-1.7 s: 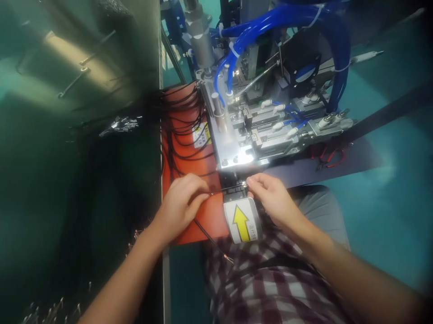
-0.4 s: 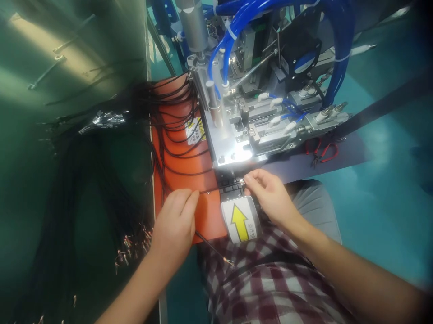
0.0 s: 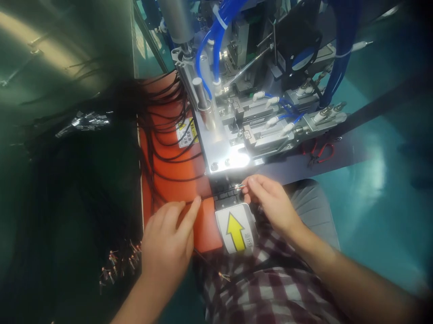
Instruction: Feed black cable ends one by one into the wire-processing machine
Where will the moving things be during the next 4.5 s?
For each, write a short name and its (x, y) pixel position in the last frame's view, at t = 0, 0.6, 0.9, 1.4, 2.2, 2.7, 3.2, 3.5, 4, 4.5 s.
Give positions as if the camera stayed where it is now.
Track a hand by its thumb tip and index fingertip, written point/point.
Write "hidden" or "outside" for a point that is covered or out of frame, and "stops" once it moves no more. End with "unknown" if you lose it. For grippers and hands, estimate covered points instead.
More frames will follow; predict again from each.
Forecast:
black cable with stripped ends: (173, 221) (174, 217) (175, 218) (174, 217) (173, 218) (173, 217) (176, 213) (173, 227) (175, 234) (167, 221)
left hand: (184, 220)/(201, 197) (183, 218)/(199, 198) (183, 217)/(199, 199) (184, 217)/(197, 200) (184, 217)/(197, 199) (183, 217)/(199, 198) (183, 214)/(203, 193) (183, 218)/(199, 201) (187, 229)/(199, 203) (183, 208)/(190, 185)
right hand: (246, 178)/(243, 190) (241, 180)/(244, 194) (241, 181)/(246, 191) (242, 179)/(245, 193) (242, 181)/(247, 195) (240, 180)/(245, 190) (248, 178)/(249, 190) (278, 201)/(277, 214) (286, 238)/(291, 247) (279, 251)/(287, 260)

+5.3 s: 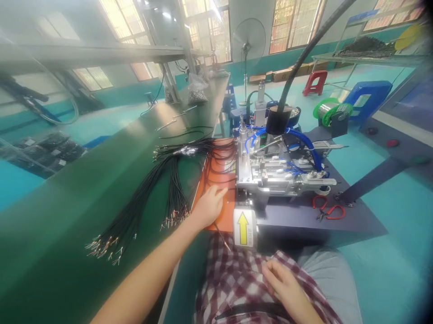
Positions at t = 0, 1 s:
right hand: (260, 266)/(267, 281) (258, 279)/(270, 291)

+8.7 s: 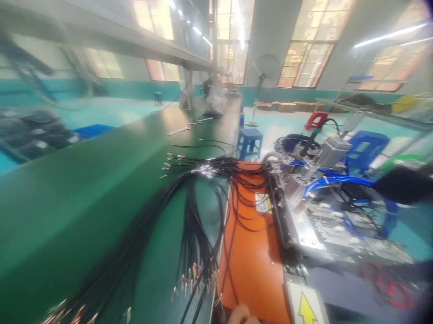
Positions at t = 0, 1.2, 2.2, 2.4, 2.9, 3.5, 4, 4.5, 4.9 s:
black cable with stripped ends: hidden (249, 280) (267, 309) outside (270, 302) (273, 306) (275, 312) (277, 317) (270, 309)

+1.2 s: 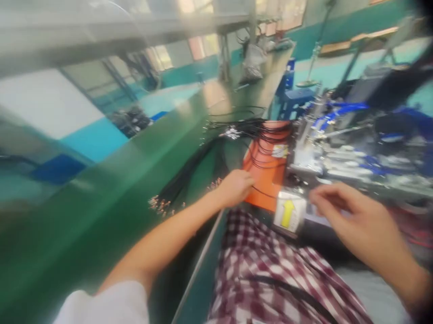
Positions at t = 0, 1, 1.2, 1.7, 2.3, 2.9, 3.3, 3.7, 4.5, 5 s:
black cable with stripped ends: (249, 184) (252, 188) (252, 192) (255, 186) (254, 185) (255, 187) (256, 191) (253, 187) stops
left hand: (252, 188)/(252, 192) (251, 190)/(257, 195) (268, 203)/(272, 205) (303, 195)/(298, 197) (301, 190)/(296, 199) (299, 192)/(299, 202) (297, 205)/(299, 211) (299, 192)/(296, 196) (296, 186)/(294, 188) (296, 188)/(295, 189)

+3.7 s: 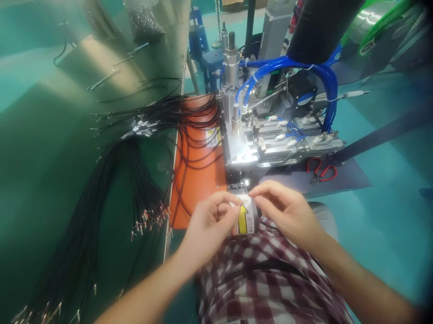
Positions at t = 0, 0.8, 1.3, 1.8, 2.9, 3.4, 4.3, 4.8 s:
left hand: (244, 206)/(243, 208) (239, 200)/(237, 199) (239, 202)/(238, 199) (240, 205)/(240, 200) (241, 208)/(240, 209) (238, 207)/(244, 206) (232, 218)/(238, 227) (231, 218)/(238, 228)
right hand: (254, 197)/(250, 199) (250, 197)/(246, 198) (251, 202)/(243, 201) (253, 204)/(248, 206) (254, 207)/(253, 207) (246, 204)/(248, 208) (248, 209)/(251, 222) (247, 211)/(251, 220)

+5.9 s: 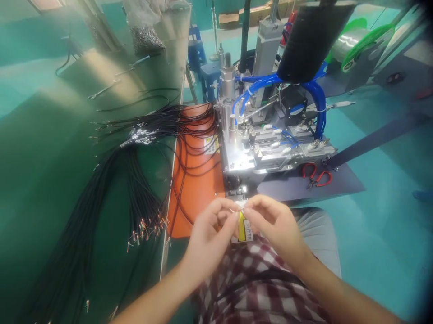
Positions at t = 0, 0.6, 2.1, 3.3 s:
left hand: (242, 213)/(240, 214) (240, 217)/(238, 216) (239, 216)/(236, 224) (242, 218)/(234, 224)
right hand: (244, 210)/(248, 216) (240, 213)/(248, 226) (241, 222)/(248, 231) (240, 207)/(240, 215)

